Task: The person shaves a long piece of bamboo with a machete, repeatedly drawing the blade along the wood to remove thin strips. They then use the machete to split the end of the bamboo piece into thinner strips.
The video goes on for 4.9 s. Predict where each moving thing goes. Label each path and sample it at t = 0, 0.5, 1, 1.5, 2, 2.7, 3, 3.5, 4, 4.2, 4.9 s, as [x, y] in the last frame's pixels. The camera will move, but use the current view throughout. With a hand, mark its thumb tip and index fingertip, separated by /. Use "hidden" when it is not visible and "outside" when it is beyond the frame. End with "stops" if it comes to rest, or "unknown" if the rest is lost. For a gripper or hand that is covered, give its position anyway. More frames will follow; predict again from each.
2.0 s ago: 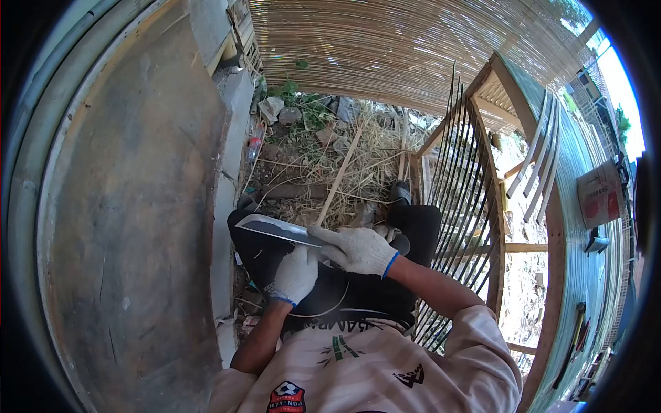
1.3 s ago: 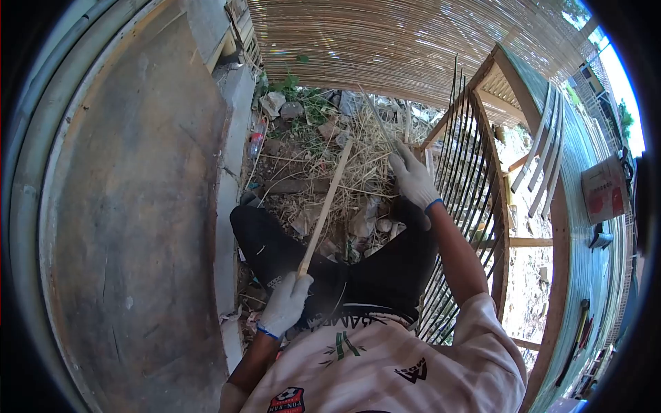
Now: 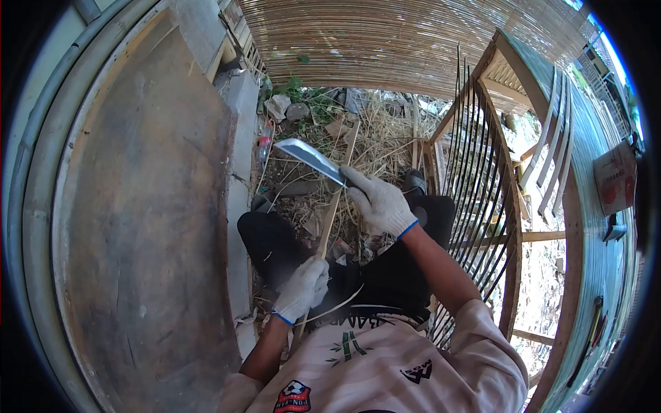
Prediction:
machete with dark handle: [323, 166] [341, 147] [292, 215] [316, 172] [356, 143] [295, 222] [301, 213] [303, 187] [334, 122] [398, 96] [286, 204]
long bamboo strip: [324, 240] [312, 237] [316, 227] [319, 236] [305, 232] [317, 214] [321, 212] [322, 227] [328, 245] [306, 270] [305, 209]
left hand: [323, 261]/[324, 274] [313, 258]/[311, 257] [315, 245]/[313, 237] [315, 257]/[312, 251] [300, 252]/[311, 251] [309, 231]/[322, 241] [315, 230]/[328, 241] [314, 236]/[330, 231] [317, 264]/[335, 259] [294, 293]/[313, 285] [304, 221]/[317, 216]
right hand: [353, 192]/[347, 167] [362, 179]/[363, 153] [329, 233]/[318, 207] [346, 188]/[342, 168] [376, 171]/[382, 144] [330, 241]/[319, 209] [334, 235]/[324, 204] [337, 205]/[327, 179] [359, 140]/[358, 122] [399, 106]/[399, 105] [318, 223]/[309, 195]

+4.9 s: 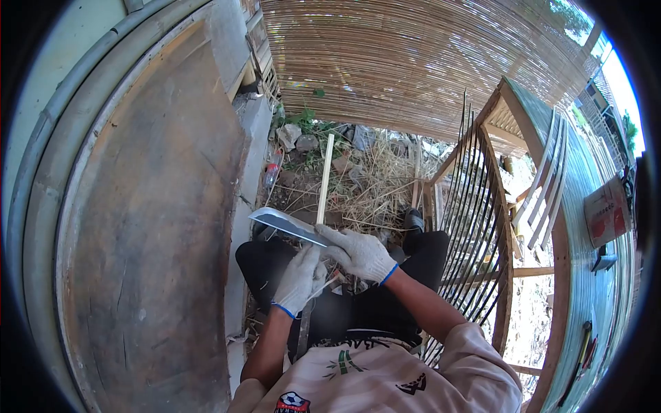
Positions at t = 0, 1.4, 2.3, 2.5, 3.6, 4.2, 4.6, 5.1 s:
machete with dark handle: [301, 230] [339, 192] [326, 197] [342, 170] [308, 214] [329, 178] [377, 135] [319, 215]
long bamboo strip: [317, 236] [315, 247] [324, 256] [327, 272] [317, 252] [319, 260] [306, 276] [320, 242]
left hand: [316, 248]/[327, 245] [311, 258]/[318, 252] [318, 276]/[318, 259] [319, 291]/[321, 274] [310, 261]/[316, 244] [304, 279]/[314, 262] [291, 299]/[302, 283] [306, 244]/[307, 267]
right hand: [329, 251]/[323, 225] [357, 219]/[357, 197] [349, 219]/[346, 197] [363, 193]/[362, 174] [338, 236]/[331, 211] [352, 198]/[351, 177] [387, 159]/[388, 149] [347, 240]/[341, 210]

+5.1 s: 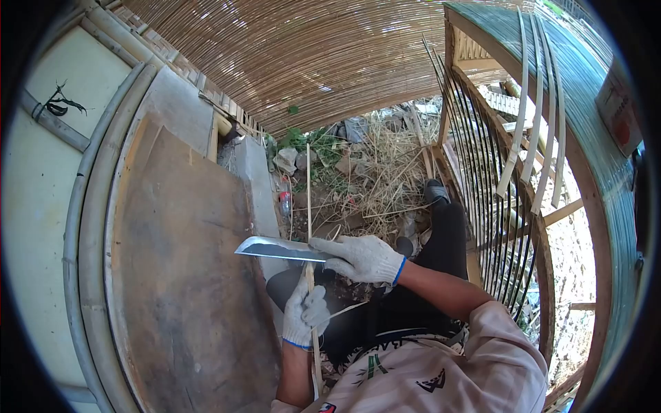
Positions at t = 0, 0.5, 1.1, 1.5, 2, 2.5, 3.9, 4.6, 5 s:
machete with dark handle: [293, 251] [301, 225] [319, 161] [294, 245] [284, 257] [304, 179] [297, 217] [297, 269] [300, 247]
long bamboo strip: [310, 272] [316, 276] [316, 302] [309, 285] [306, 284] [320, 310] [318, 299] [320, 281] [325, 282]
left hand: [299, 276]/[302, 299] [304, 292]/[315, 274] [302, 329]/[317, 310] [303, 302]/[306, 283] [301, 297]/[305, 276] [312, 326]/[317, 305] [315, 319]/[315, 301] [320, 290]/[318, 279] [324, 295]/[323, 284]
right hand: [328, 264]/[314, 237] [333, 242]/[323, 217] [343, 182]/[341, 162] [330, 263]/[320, 234] [321, 274]/[307, 246] [333, 205]/[328, 179] [333, 225]/[325, 203] [328, 281]/[316, 255] [336, 258]/[324, 234]

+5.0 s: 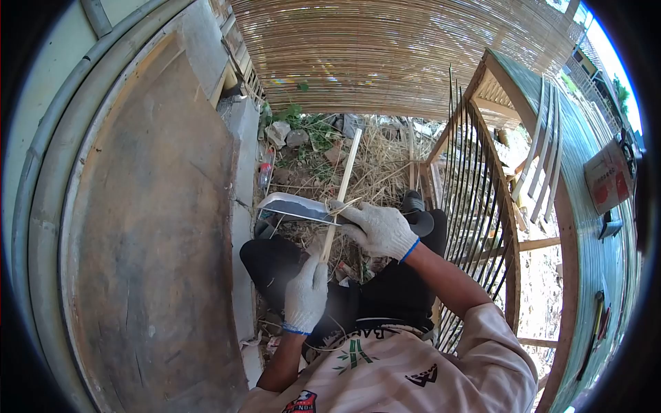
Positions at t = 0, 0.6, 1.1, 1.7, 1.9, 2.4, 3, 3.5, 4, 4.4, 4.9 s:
machete with dark handle: [311, 211] [358, 148] [315, 214] [331, 180] [351, 155] [387, 143] [374, 209] [381, 227] [334, 174] [354, 157] [360, 182]
long bamboo strip: [325, 253] [330, 276] [318, 247] [323, 255] [320, 271] [297, 268] [228, 157] [210, 123] [246, 206] [317, 214] [307, 234]
left hand: [323, 266]/[321, 256] [324, 298]/[320, 286] [318, 264]/[312, 247] [320, 275]/[316, 255] [317, 293]/[313, 274] [293, 296]/[288, 279] [231, 189]/[225, 178] [225, 153]/[220, 137] [273, 195]/[266, 183] [317, 233]/[307, 210] [288, 313]/[242, 263]
right hand: [347, 229]/[339, 203] [381, 167]/[381, 154] [346, 237]/[339, 210] [357, 205]/[352, 177] [371, 182]/[368, 157] [393, 158]/[389, 163] [371, 223]/[360, 220] [379, 250]/[370, 243] [325, 197]/[317, 196] [326, 173]/[325, 173] [335, 189]/[335, 191]

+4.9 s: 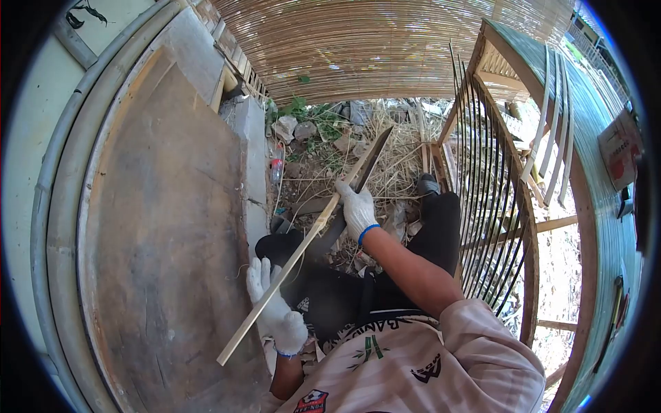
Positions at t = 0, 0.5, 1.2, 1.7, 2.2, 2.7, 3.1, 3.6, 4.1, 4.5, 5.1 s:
machete with dark handle: [365, 171] [343, 206] [362, 213] [286, 218] [290, 213] [269, 219] [293, 199] [296, 204] [270, 232] [295, 212] [270, 225]
long bamboo strip: [315, 229] [256, 237] [271, 214] [292, 207] [287, 207] [288, 200] [295, 188] [295, 194] [294, 201] [297, 208] [296, 211]
left hand: [290, 312]/[246, 265] [157, 271]/[166, 230] [178, 241]/[228, 235] [191, 261]/[248, 241] [186, 261]/[240, 241] [141, 246]/[174, 223] [145, 211]/[177, 206] [142, 240]/[153, 210] [148, 265]/[148, 216] [144, 309]/[150, 237] [148, 319]/[163, 260]
right hand: [339, 181]/[340, 183] [327, 223]/[324, 229] [355, 246]/[352, 238] [324, 261]/[318, 238] [324, 246]/[326, 238] [316, 254]/[319, 243] [319, 234]/[326, 233] [327, 237]/[333, 234] [326, 260]/[332, 245] [329, 243]/[334, 238] [313, 253]/[321, 252]

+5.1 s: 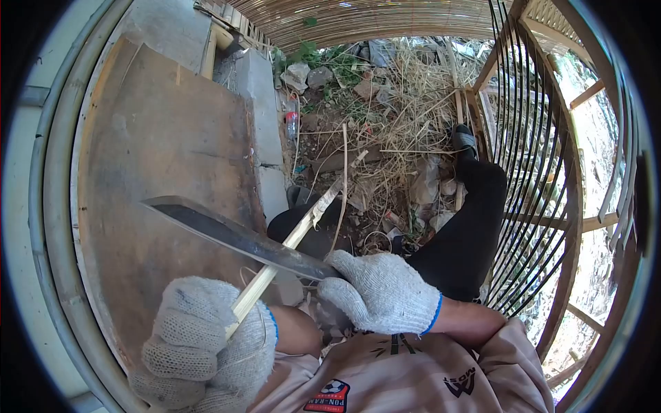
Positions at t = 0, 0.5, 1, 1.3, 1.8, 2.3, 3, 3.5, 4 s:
machete with dark handle: [265, 250] [288, 224] [296, 210] [300, 212] [302, 209] [348, 127] [528, 14] outside [319, 108]
long bamboo strip: [294, 237] [290, 253] [295, 242] [290, 254] [287, 251] [295, 97] [330, 38] outside [338, 99]
left hand: [155, 404]/[142, 364] outside/[189, 382] [162, 398]/[164, 359] outside/[209, 390] [167, 408]/[186, 369] [279, 141]/[270, 127] [315, 73]/[301, 62] [312, 20]/outside [350, 120]/[359, 134]
right hand: [320, 290]/[334, 274] [335, 269]/[350, 262] [340, 266]/[345, 265] [337, 251]/[357, 246] [337, 245]/[356, 244] [387, 154]/[364, 204] [527, 78]/[454, 105] [429, 44]/[458, 49] [377, 122]/[386, 107]

